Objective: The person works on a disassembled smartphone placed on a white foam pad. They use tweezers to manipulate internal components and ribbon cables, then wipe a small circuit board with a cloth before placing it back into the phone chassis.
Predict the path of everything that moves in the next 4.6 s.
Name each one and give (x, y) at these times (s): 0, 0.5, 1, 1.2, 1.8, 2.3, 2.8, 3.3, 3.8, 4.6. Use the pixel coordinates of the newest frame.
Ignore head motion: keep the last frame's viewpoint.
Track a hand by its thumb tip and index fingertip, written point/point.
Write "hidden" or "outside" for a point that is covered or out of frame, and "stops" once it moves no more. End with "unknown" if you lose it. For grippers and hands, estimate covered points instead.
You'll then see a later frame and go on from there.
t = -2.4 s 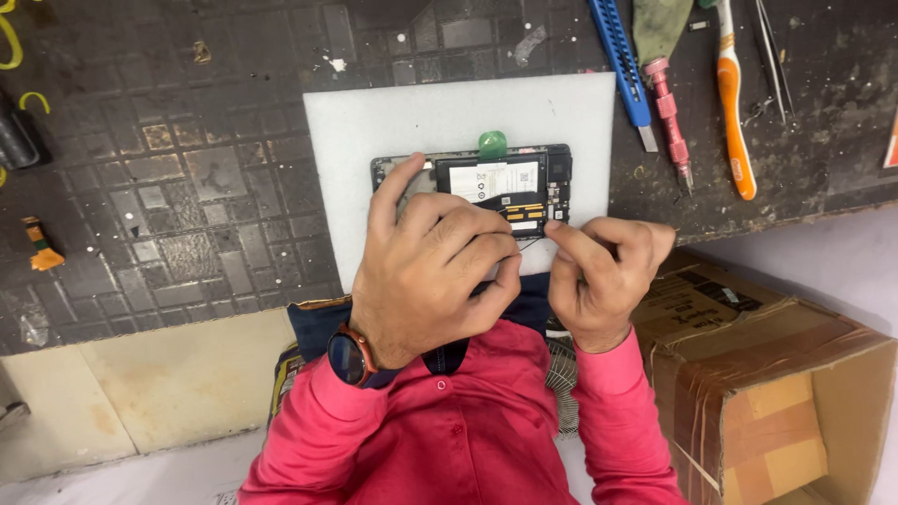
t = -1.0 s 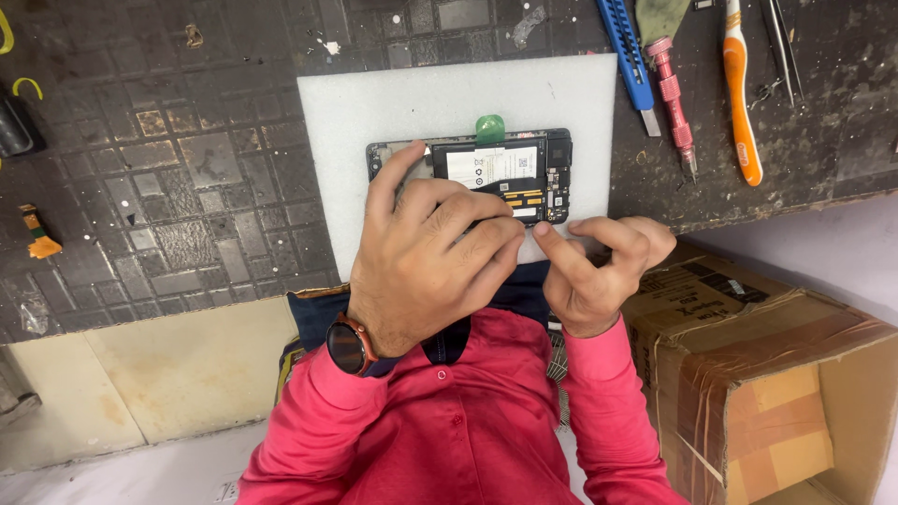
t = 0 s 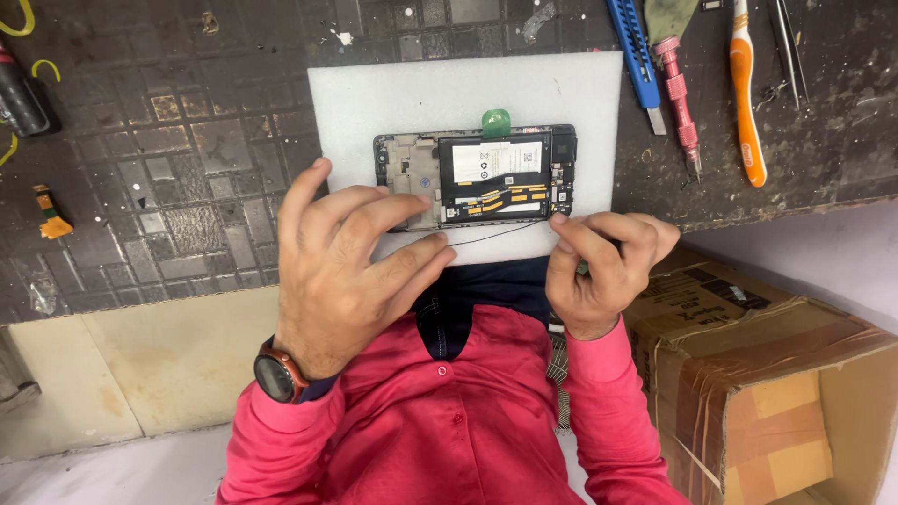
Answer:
metal tweezers: (787, 45) (787, 45) (787, 45) (787, 45) (787, 45) (787, 45) (715, 153) (659, 235) (606, 262) (600, 265)
left hand: (441, 252)/(432, 246) (441, 238)/(438, 233) (438, 224)/(430, 221) (453, 228)/(455, 216) (487, 245)/(489, 231) (485, 249)/(479, 236) (480, 253)/(479, 236) (483, 249)/(484, 231) stops
right hand: (569, 230)/(555, 220) (564, 230)/(547, 219) (566, 233)/(521, 223) (567, 233)/(522, 223) (560, 237)/(526, 226) (780, 115)/(816, 65) (896, 80)/(879, 68) (592, 228)/(639, 218) (545, 239)/(593, 234) (539, 241)/(587, 239)

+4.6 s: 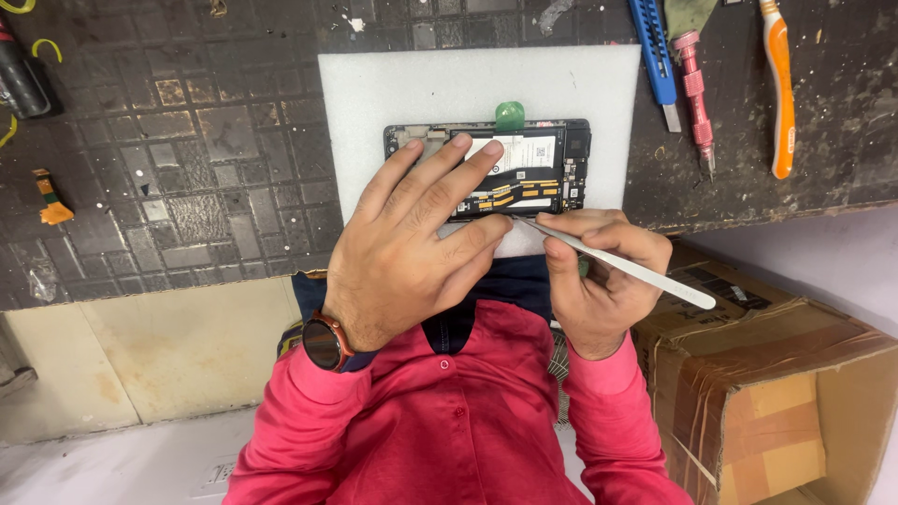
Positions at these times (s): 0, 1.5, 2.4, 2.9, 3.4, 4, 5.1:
metal tweezers: (616, 261) (626, 263) (634, 274) (650, 272) (659, 270) (654, 269) (600, 265)
left hand: (494, 242)/(498, 221) (495, 243)/(504, 220) (495, 245)/(500, 224) (495, 246)/(501, 225) (495, 249)/(505, 226) (489, 241)/(490, 223) (480, 224)/(497, 208)
right hand: (549, 234)/(600, 233) (550, 228)/(573, 222) (561, 227)/(581, 227) (576, 232)/(603, 229) (591, 233)/(614, 227) (583, 242)/(609, 233) (551, 230)/(589, 231)

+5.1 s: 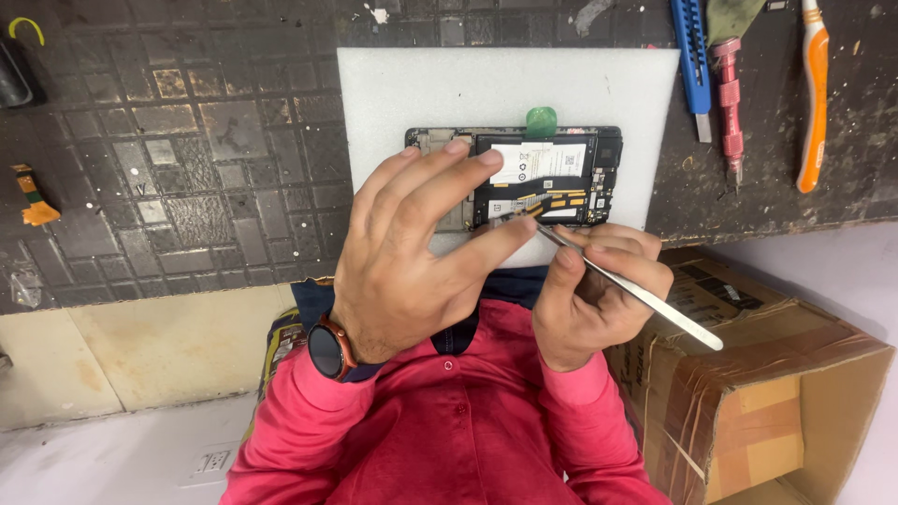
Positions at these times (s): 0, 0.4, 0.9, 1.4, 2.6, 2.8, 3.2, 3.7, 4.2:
metal tweezers: (630, 288) (643, 270) (651, 262) (646, 265) (638, 275) (635, 276) (630, 278) stops
left hand: (495, 233)/(517, 219) (499, 237)/(518, 228) (486, 230)/(489, 226) (485, 231)/(500, 212) stops
right hand: (565, 240)/(605, 243) (582, 239)/(614, 238) (581, 233)/(604, 231) (575, 233)/(585, 232) (561, 235)/(575, 234) (557, 234)/(569, 235) (552, 233)/(565, 234) (545, 232)/(559, 233) (542, 229)/(555, 230)

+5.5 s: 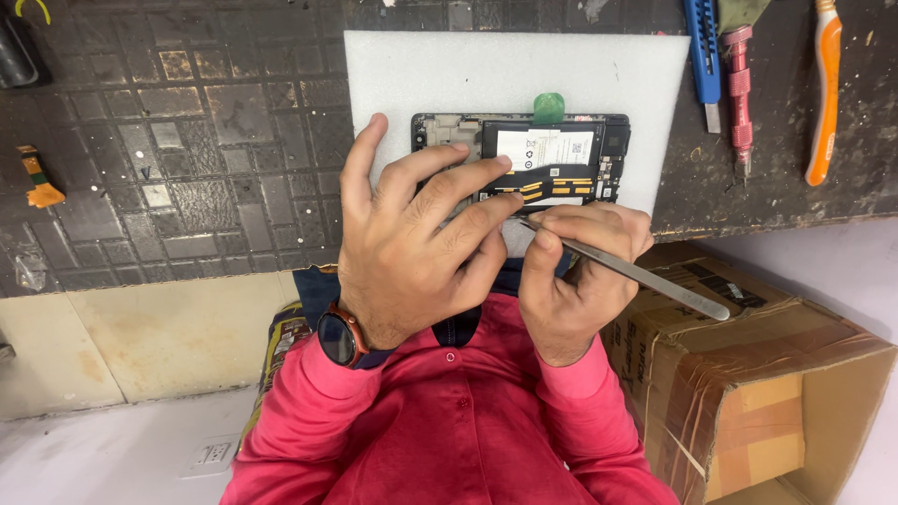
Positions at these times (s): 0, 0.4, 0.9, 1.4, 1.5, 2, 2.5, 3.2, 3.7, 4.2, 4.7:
metal tweezers: (624, 268) (624, 267) (614, 265) (617, 263) (621, 265) (614, 268) (614, 260) (614, 260) (610, 263) (607, 265) (603, 266)
left hand: (492, 217)/(507, 199) (485, 218)/(505, 199) (474, 224)/(505, 201) (458, 225)/(496, 199) (454, 224)/(496, 198) (456, 216)/(493, 198) unknown
right hand: (541, 218)/(555, 219) (536, 218)/(551, 219) (532, 219)/(545, 219) (530, 220)/(539, 219) (531, 219)/(542, 219) (529, 220)/(538, 219) (524, 219)/(533, 219) (519, 217)/(528, 218) (517, 218)/(528, 219) (511, 221)/(521, 221) (507, 221)/(520, 224)

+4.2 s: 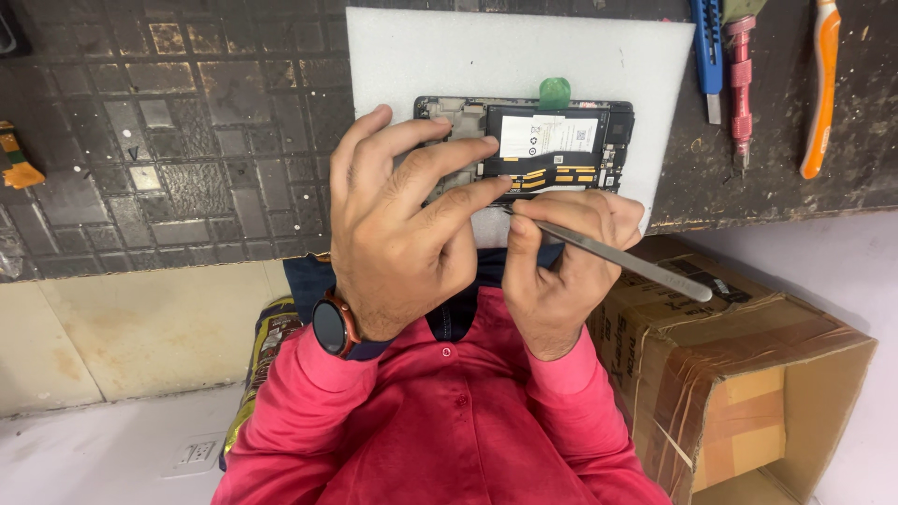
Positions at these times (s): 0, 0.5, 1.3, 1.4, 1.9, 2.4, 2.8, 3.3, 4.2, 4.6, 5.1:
metal tweezers: (610, 254) (604, 252) (598, 252) (600, 252) (602, 249) (604, 247) (668, 285) (725, 288) (715, 148) (711, 127) (702, 150)
left hand: (459, 199)/(496, 181) (465, 205)/(497, 181) (468, 205)/(498, 184) (468, 205)/(499, 183) (469, 202)/(496, 184) (461, 197)/(490, 188) (461, 201)/(488, 188) (485, 194)/(485, 145) (485, 196)/(499, 136) stops
right hand: (514, 208)/(524, 208) (510, 208)/(522, 211) (505, 210)/(519, 212) (507, 210)/(519, 212) (509, 210)/(523, 212) (511, 205)/(524, 206) (592, 257)/(599, 249) (663, 281)/(645, 262) (609, 196)/(647, 218) (608, 190)/(648, 210) (625, 190)/(643, 212)

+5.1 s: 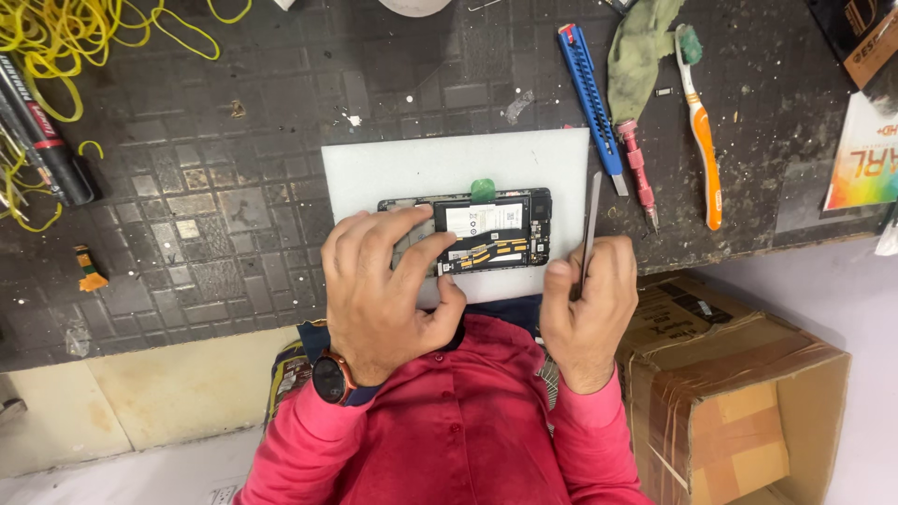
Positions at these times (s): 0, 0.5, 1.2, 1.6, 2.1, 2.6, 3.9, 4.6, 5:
disassembled black smartphone: (464, 231) (464, 231) (464, 231) (464, 231) (463, 232) (487, 194) (471, 193) (481, 199) (463, 207)
metal tweezers: (591, 233) (672, 212) (731, 117) stops
left hand: (441, 275)/(443, 235) (443, 271)/(441, 233) (393, 293)/(390, 237) (374, 291)/(379, 238) (371, 284)/(374, 239) (377, 283)/(377, 238) (401, 253)/(374, 217) (473, 277)/(410, 208) (450, 279)/(410, 205)
right hand: (559, 255)/(577, 271) (650, 246)/(645, 252) (730, 167)/(761, 149) (505, 281)/(537, 181) (495, 275)/(521, 184) (492, 244)/(570, 194) (463, 328)/(554, 230) (563, 175)/(553, 139) (531, 171)/(547, 155)

